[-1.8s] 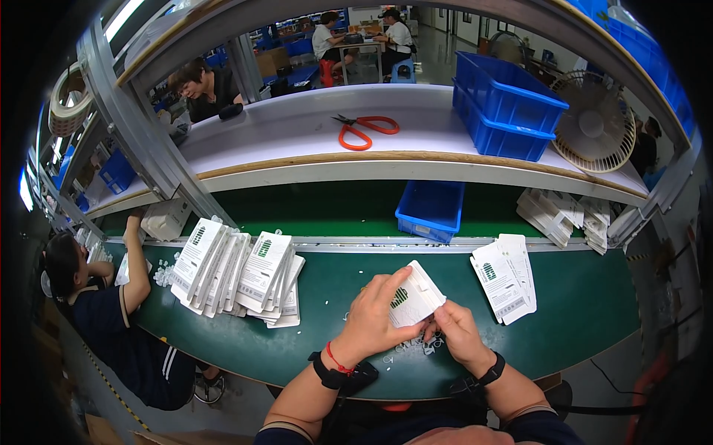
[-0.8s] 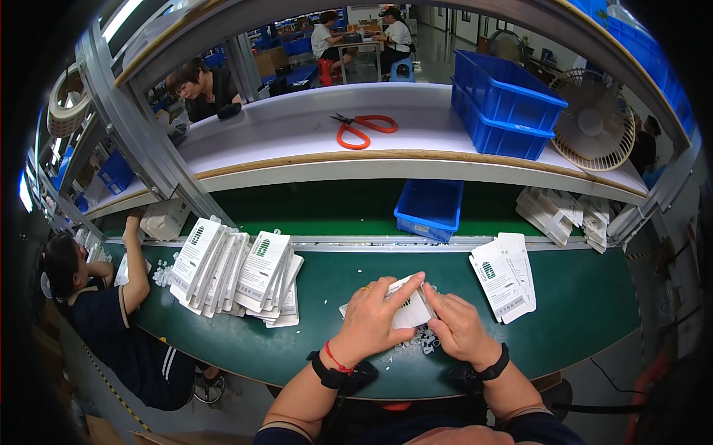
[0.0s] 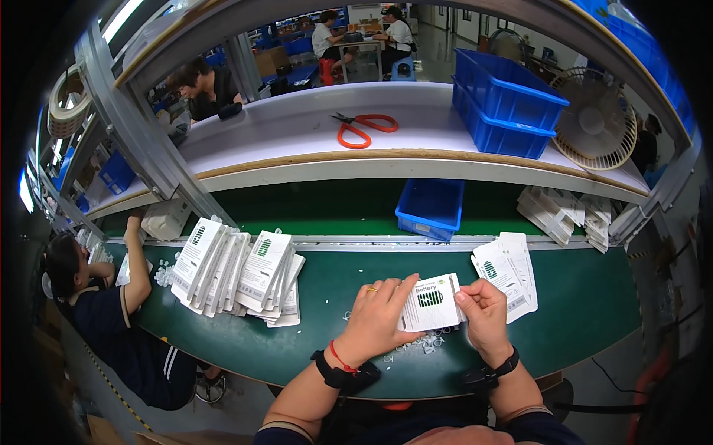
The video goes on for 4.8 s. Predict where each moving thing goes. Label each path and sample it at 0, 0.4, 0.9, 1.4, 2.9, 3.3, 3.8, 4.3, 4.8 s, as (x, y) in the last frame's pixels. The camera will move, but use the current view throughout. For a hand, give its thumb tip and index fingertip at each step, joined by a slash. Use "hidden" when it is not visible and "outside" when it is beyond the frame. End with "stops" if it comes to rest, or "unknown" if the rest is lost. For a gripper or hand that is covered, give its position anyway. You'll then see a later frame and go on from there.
white battery box with green logo: (414, 306) (415, 300) (407, 298) (270, 253) (261, 262) stops
white battery box with green logo: (500, 279) (500, 279) (500, 279) (500, 279) (506, 275) (509, 283) (435, 329) stops
small white plastic hang hook: hidden hidden hidden hidden hidden hidden (407, 301) (423, 320) (424, 321)
left hand: (418, 333)/(414, 277) (412, 328)/(415, 270) (412, 322)/(403, 266) (299, 262)/(268, 242) (381, 305)/(379, 305) (383, 286)/(385, 283) (409, 304)/(408, 297) (417, 325)/(421, 322) (425, 329)/(426, 321)
right hand: (456, 296)/(458, 296) (454, 295)/(452, 289) (434, 308)/(441, 279) (506, 258)/(517, 240) (490, 281)/(513, 251) (514, 272)/(523, 260) (443, 314)/(435, 296) (429, 325)/(428, 317) (431, 326)/(432, 323)

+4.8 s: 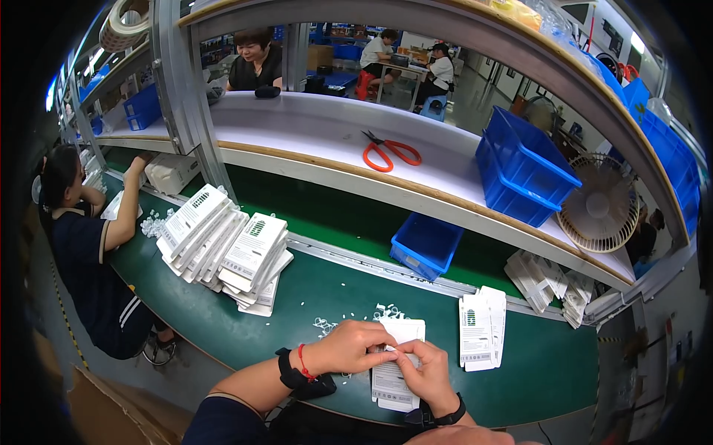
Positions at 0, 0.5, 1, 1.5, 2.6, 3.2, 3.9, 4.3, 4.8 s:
white battery box with green logo: (398, 364) (398, 364) (398, 364) (398, 364) (386, 369) (387, 368) (386, 378) (383, 389) (392, 389)
small white plastic hang hook: (391, 348) (392, 346) (392, 345) (392, 346) hidden (391, 331) (395, 336) (396, 351) (391, 334)
left hand: (391, 356)/(394, 349) (390, 352)/(392, 345) (390, 351)/(392, 343) (389, 352)/(390, 345) (386, 330)/(382, 331) (389, 330)/(390, 332) (390, 340)/(388, 340) (397, 360)/(397, 349) (398, 357)/(408, 331)
right hand: (397, 355)/(399, 352) (399, 350)/(400, 348) (400, 350)/(401, 349) (402, 350)/(402, 350) (391, 357)/(398, 324) (389, 360)/(398, 326) (401, 353)/(397, 339) (399, 355)/(406, 347) (422, 342)/(431, 346)

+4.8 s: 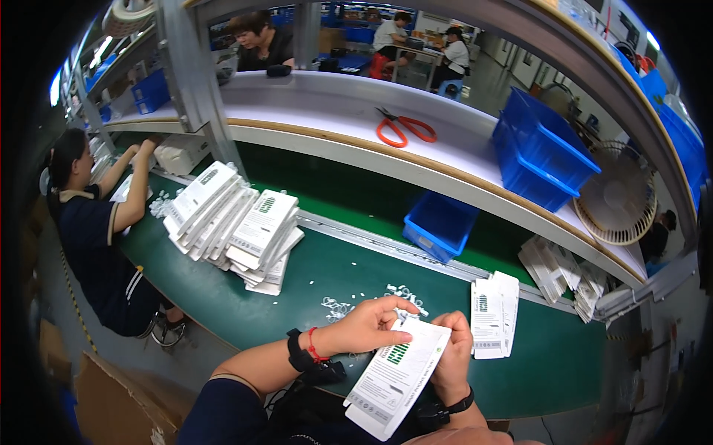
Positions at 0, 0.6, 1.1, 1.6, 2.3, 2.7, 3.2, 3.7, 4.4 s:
white battery box with green logo: (399, 374) (394, 327) (386, 335) (388, 338) (403, 329) (406, 326) (392, 336) (401, 326) (405, 335)
left hand: (407, 341)/(418, 314) (386, 292)/(386, 267) (352, 318)/(427, 306) (355, 352)/(424, 315) (388, 332)/(403, 330) (392, 327)/(404, 336) (389, 311)/(403, 325) (387, 316)/(395, 325) (398, 344)/(399, 347)
right hand: (432, 326)/(441, 331) (405, 337)/(398, 326) (398, 346)/(387, 333) (392, 353)/(389, 341) (406, 345)/(396, 341) (410, 340)/(399, 334) (397, 352)/(386, 346) (399, 347)/(391, 338) (423, 329)/(411, 327)

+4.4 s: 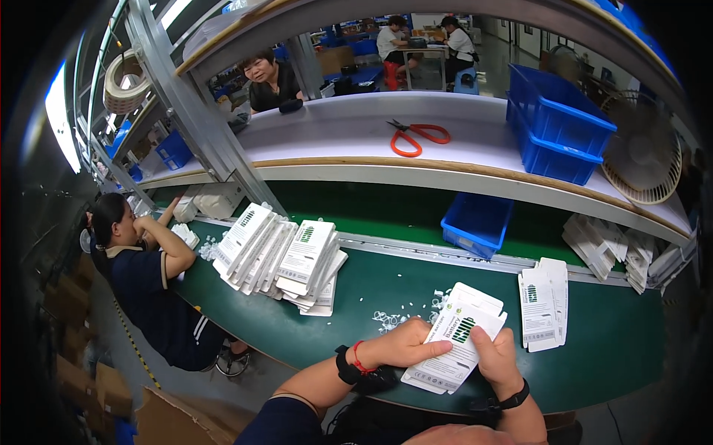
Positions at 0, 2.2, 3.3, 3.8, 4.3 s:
white battery box with green logo: (457, 338) (428, 318) (449, 319) (441, 311) (292, 250)
left hand: (450, 348)/(452, 350) (443, 341)/(453, 290) (439, 343)/(450, 288) (438, 334)/(438, 277) (326, 255)/(301, 237)
right hand: (474, 330)/(463, 329) (463, 333)/(467, 300) (489, 316)/(489, 312) (463, 330)/(480, 293) (505, 304)/(520, 277)

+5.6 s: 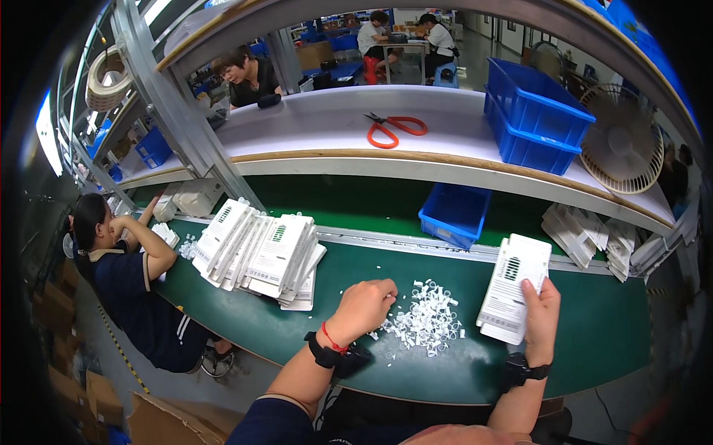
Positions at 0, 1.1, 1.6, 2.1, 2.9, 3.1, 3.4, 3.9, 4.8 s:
white battery box with green logo: (514, 288) (435, 330) (435, 330) (435, 330) (435, 330) (439, 327) (430, 335) (425, 343) (428, 363)
small white plastic hang hook: hidden (428, 319) (427, 324) (432, 323) (425, 326) (427, 313) (420, 305) (416, 304) (436, 327)
left hand: (392, 299)/(392, 297) (429, 323)/(437, 308) (429, 329)/(436, 316) (430, 333)/(432, 323) (423, 328)/(420, 325) (424, 316)/(422, 315) (416, 309)/(415, 306) (412, 304)/(409, 306) (436, 335)/(435, 319)
right hand: (521, 284)/(519, 274) (434, 327)/(433, 321) (435, 329)/(434, 324) (440, 329)/(442, 325) (433, 330)/(433, 322) (446, 320)/(448, 296) (430, 332)/(426, 310) (424, 338)/(422, 307) (439, 326)/(447, 319)

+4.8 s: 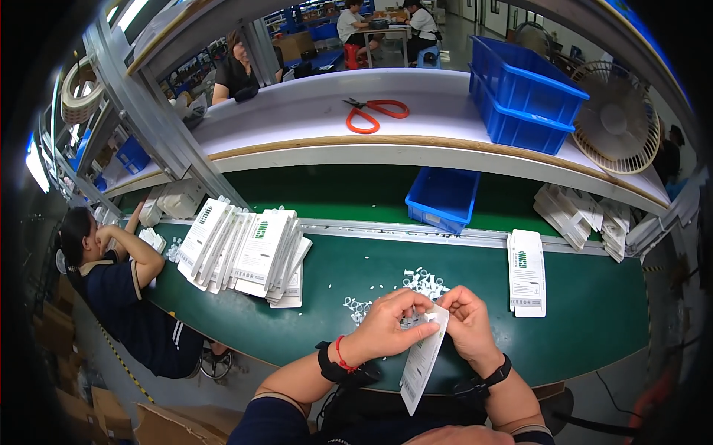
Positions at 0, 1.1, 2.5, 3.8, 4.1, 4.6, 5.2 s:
white battery box with green logo: (423, 356) (402, 306) (432, 299) (428, 315) (413, 292) (405, 297) (398, 300)
left hand: (430, 326)/(428, 309) (386, 287)/(395, 252) (417, 307)/(433, 312) (416, 318)/(415, 331) (423, 317)/(413, 262) (427, 330)/(421, 259) (414, 322)/(424, 272)
right hand: (433, 317)/(440, 308) (423, 330)/(410, 322) (439, 318)/(426, 317) (454, 304)/(444, 314) (436, 306)/(435, 293) (444, 313)/(421, 303) (438, 315)/(440, 277)

